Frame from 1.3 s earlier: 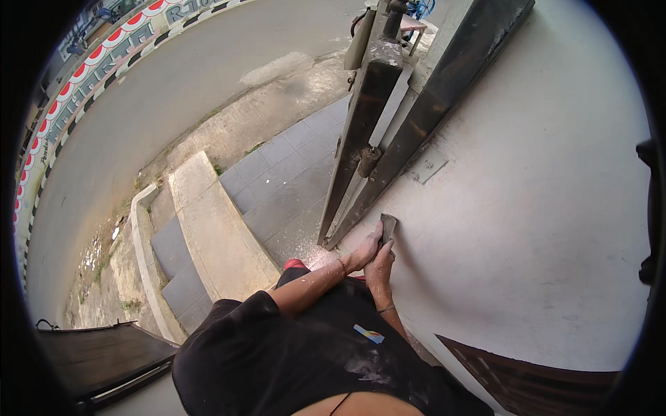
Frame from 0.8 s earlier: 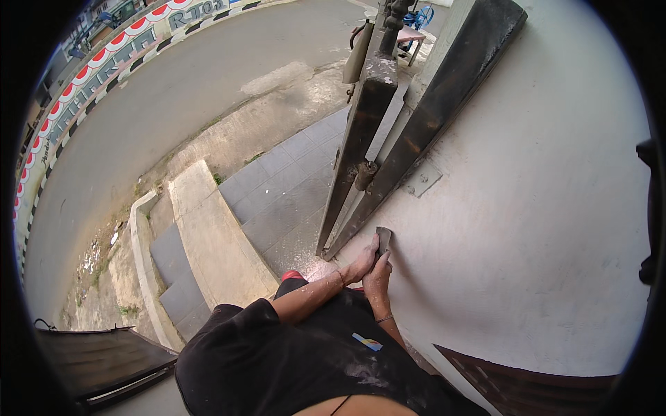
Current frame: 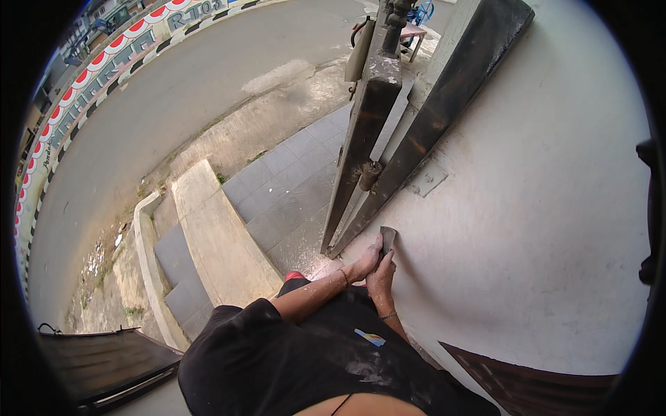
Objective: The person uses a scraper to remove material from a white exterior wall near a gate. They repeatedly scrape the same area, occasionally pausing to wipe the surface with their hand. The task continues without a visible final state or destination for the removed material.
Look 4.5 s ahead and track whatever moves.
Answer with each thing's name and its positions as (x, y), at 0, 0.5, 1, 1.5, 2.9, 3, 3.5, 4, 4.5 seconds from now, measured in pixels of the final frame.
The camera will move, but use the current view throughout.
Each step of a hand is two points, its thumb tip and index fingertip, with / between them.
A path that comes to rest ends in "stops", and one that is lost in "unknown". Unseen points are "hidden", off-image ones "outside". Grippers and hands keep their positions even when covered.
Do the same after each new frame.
metal scraper with yellow handle: (386, 246) (404, 279) (406, 303) (386, 320) (360, 315) (363, 315) (369, 303) (386, 280) (373, 267)
left hand: (378, 233)/(391, 251) (377, 257)/(369, 242) (394, 289)/(392, 283) (367, 280)/(371, 278) (357, 287)/(356, 289) (357, 285)/(358, 285) (349, 250)/(344, 245) (359, 231)/(362, 228) (357, 234)/(367, 239)
right hand: (373, 256)/(382, 252) (399, 283)/(405, 280) (395, 309)/(400, 306) (379, 327)/(380, 328) (351, 319)/(364, 311) (354, 320)/(369, 311) (361, 308)/(373, 303) (375, 276)/(394, 278) (368, 261)/(377, 264)

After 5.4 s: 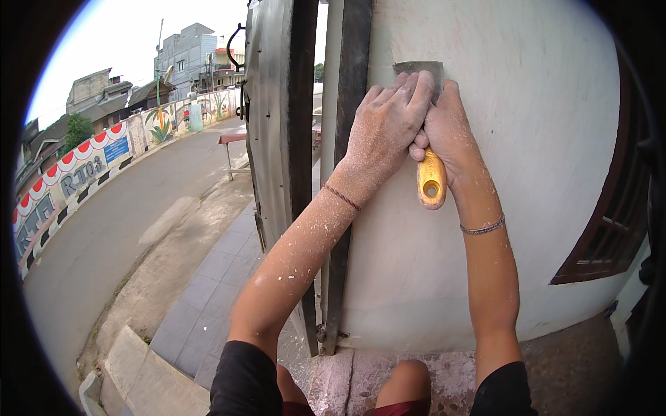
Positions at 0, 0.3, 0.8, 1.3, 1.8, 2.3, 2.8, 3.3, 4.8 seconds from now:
metal scraper with yellow handle: (426, 130) (423, 128) (420, 133) (420, 131) (422, 124) (418, 116) (421, 125) (418, 124) (425, 100)
left hand: (417, 114)/(423, 78) (418, 117)/(418, 82) (418, 118)/(419, 88) (416, 119)/(416, 86) (417, 114)/(418, 84) (418, 105)/(414, 81) (415, 110)/(414, 81) (416, 108)/(414, 77) (418, 82)/(415, 63)
right hand: (417, 95)/(428, 94) (417, 105)/(422, 91) (413, 110)/(417, 97) (413, 107)/(417, 94) (411, 100)/(411, 92) (408, 93)/(408, 85) (411, 97)/(410, 90) (410, 96)/(417, 86) (412, 75)/(403, 70)

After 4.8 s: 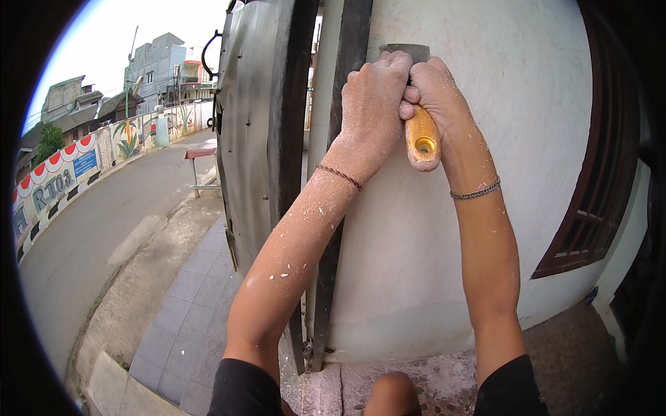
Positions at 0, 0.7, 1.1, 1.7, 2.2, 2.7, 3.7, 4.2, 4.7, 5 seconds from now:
metal scraper with yellow handle: (416, 107) (419, 107) (415, 86) (414, 141) (407, 146) (405, 147) (408, 128) (404, 130) (411, 132) (403, 135)
left hand: (410, 90)/(407, 71) (413, 84)/(407, 66) (407, 74)/(400, 60) (404, 124)/(404, 93) (405, 122)/(400, 96) (403, 124)/(400, 96) (402, 118)/(401, 91) (399, 115)/(397, 91) (403, 113)/(397, 95) (397, 116)/(393, 97)
right hand: (406, 82)/(395, 77) (408, 76)/(398, 75) (405, 62)/(398, 63) (407, 110)/(404, 102) (399, 112)/(402, 100) (397, 113)/(400, 105) (399, 106)/(400, 95) (393, 103)/(393, 95) (400, 106)/(393, 100) (395, 102)/(393, 97)

